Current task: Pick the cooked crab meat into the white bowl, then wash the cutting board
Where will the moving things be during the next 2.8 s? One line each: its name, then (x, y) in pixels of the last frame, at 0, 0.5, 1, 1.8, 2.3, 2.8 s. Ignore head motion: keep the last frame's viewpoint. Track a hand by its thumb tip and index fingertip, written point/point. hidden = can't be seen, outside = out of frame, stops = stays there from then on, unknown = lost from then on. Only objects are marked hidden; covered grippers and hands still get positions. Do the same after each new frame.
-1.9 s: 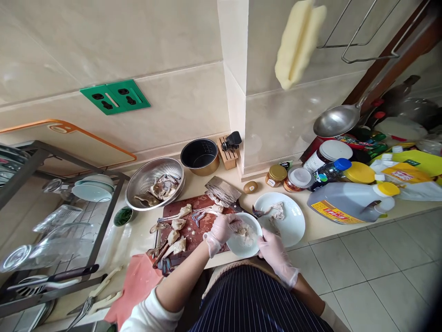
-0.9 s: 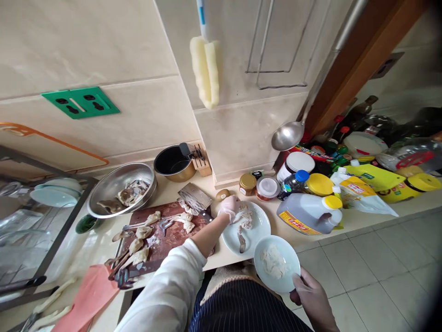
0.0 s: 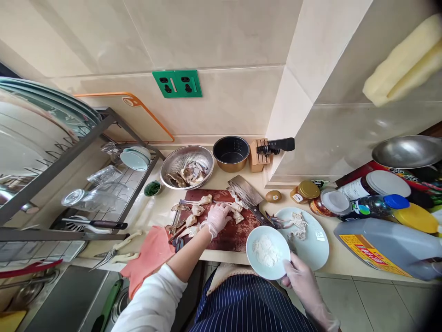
small white bowl of starch: (268, 252) (258, 248) (254, 241) (251, 238) (251, 237) (247, 237)
crab claw piece with meat: (238, 218) (236, 214) (230, 217) (233, 223) (253, 241) (253, 236)
left hand: (230, 215)/(232, 211) (229, 214)/(230, 215) (221, 218)/(224, 216) (227, 228)/(227, 230) (243, 239)/(243, 243) (245, 237)/(245, 238)
right hand: (283, 260)/(277, 257) (271, 255)/(269, 259) (267, 249)/(263, 247) (265, 245)/(259, 243) (269, 244)/(268, 228) (266, 240)/(263, 220)

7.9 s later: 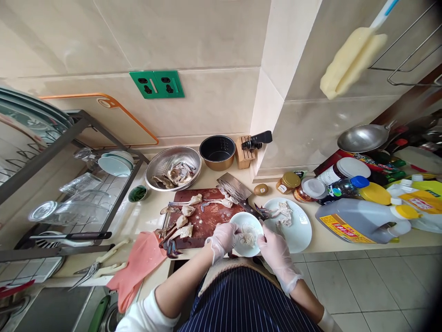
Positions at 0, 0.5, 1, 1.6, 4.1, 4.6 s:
small white bowl of starch: (246, 234) (262, 240) (327, 264) (326, 249) (240, 228) (239, 228)
crab claw piece with meat: hidden (265, 241) (306, 232) (293, 230) (281, 229) (281, 229)
long crab leg piece with meat: (225, 202) (225, 202) (225, 202) (225, 202) (233, 225) (239, 230)
right hand: (263, 236)/(260, 222) (278, 246)/(271, 238) (346, 279)/(335, 272) (344, 263)/(340, 258) (254, 229)/(254, 212) (254, 229)/(255, 211)

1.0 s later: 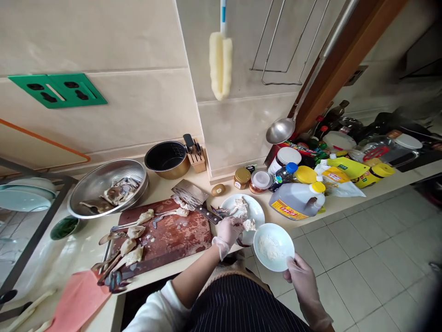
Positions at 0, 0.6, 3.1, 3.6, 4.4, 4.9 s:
small white bowl of starch: (274, 247) (275, 234) (194, 236) stops
crab claw piece with meat: (248, 225) (238, 226) (229, 227) stops
long crab leg piece with meat: (180, 212) (180, 212) (186, 235) (196, 238) (201, 241) (197, 236)
left hand: (242, 227)/(243, 226) (232, 226)/(231, 219) (181, 236)/(177, 242) (187, 243)/(187, 245) (192, 241)/(192, 243) (187, 232)/(191, 234)
right hand: (286, 257)/(282, 253) (285, 243)/(287, 238) (207, 234)/(207, 216) (205, 234)/(207, 215) (206, 231)/(206, 216) (203, 231)/(201, 217)

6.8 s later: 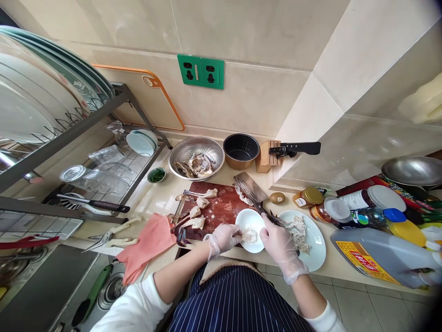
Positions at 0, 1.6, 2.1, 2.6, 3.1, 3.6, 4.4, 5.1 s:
long crab leg piece with meat: (249, 236) hidden (247, 235) (247, 232) (246, 229) (248, 232) (241, 230) (242, 217)
right hand: (267, 228)/(264, 212) (267, 231)/(264, 217) (266, 232)/(265, 214) (265, 230)/(263, 214) (265, 230)/(265, 213) (267, 228)/(261, 213) (265, 229)/(261, 217) (247, 231)/(238, 218)

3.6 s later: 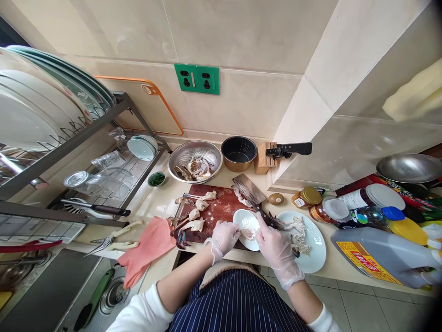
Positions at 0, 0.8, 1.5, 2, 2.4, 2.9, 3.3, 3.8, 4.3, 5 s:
long crab leg piece with meat: (247, 233) (240, 232) (240, 218) (240, 220) (243, 223) (245, 225) (245, 229) (245, 226) (246, 227) (240, 224)
left hand: (239, 232)/(237, 236) (234, 230)/(232, 231) (234, 220)/(232, 221) (234, 222)/(233, 223) (236, 225)/(238, 226) (237, 226)/(238, 227) (241, 230)/(235, 234) (243, 233)/(238, 236) (244, 234)/(239, 237) (237, 226)/(231, 232)
right hand: (264, 229)/(258, 214) (264, 230)/(260, 218) (246, 232)/(237, 219) (252, 226)/(250, 232) (252, 232)/(245, 220) (254, 235)/(249, 222) (256, 232)/(252, 219) (258, 244)/(245, 224) (260, 249)/(245, 231) (262, 234)/(263, 234)

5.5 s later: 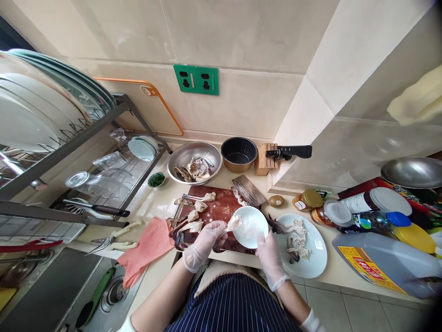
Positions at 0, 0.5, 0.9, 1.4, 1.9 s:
long crab leg piece with meat: (234, 223) (245, 227) (246, 230) (248, 236) (251, 233)
left hand: (229, 224)/(222, 233) (237, 232)/(238, 233) (236, 232)/(236, 231) (240, 233)/(240, 234) (243, 235)/(243, 235)
right hand: (261, 231)/(257, 229) (259, 234)/(262, 222) (260, 235)/(263, 221) (261, 234)/(265, 220) (263, 233)/(267, 219)

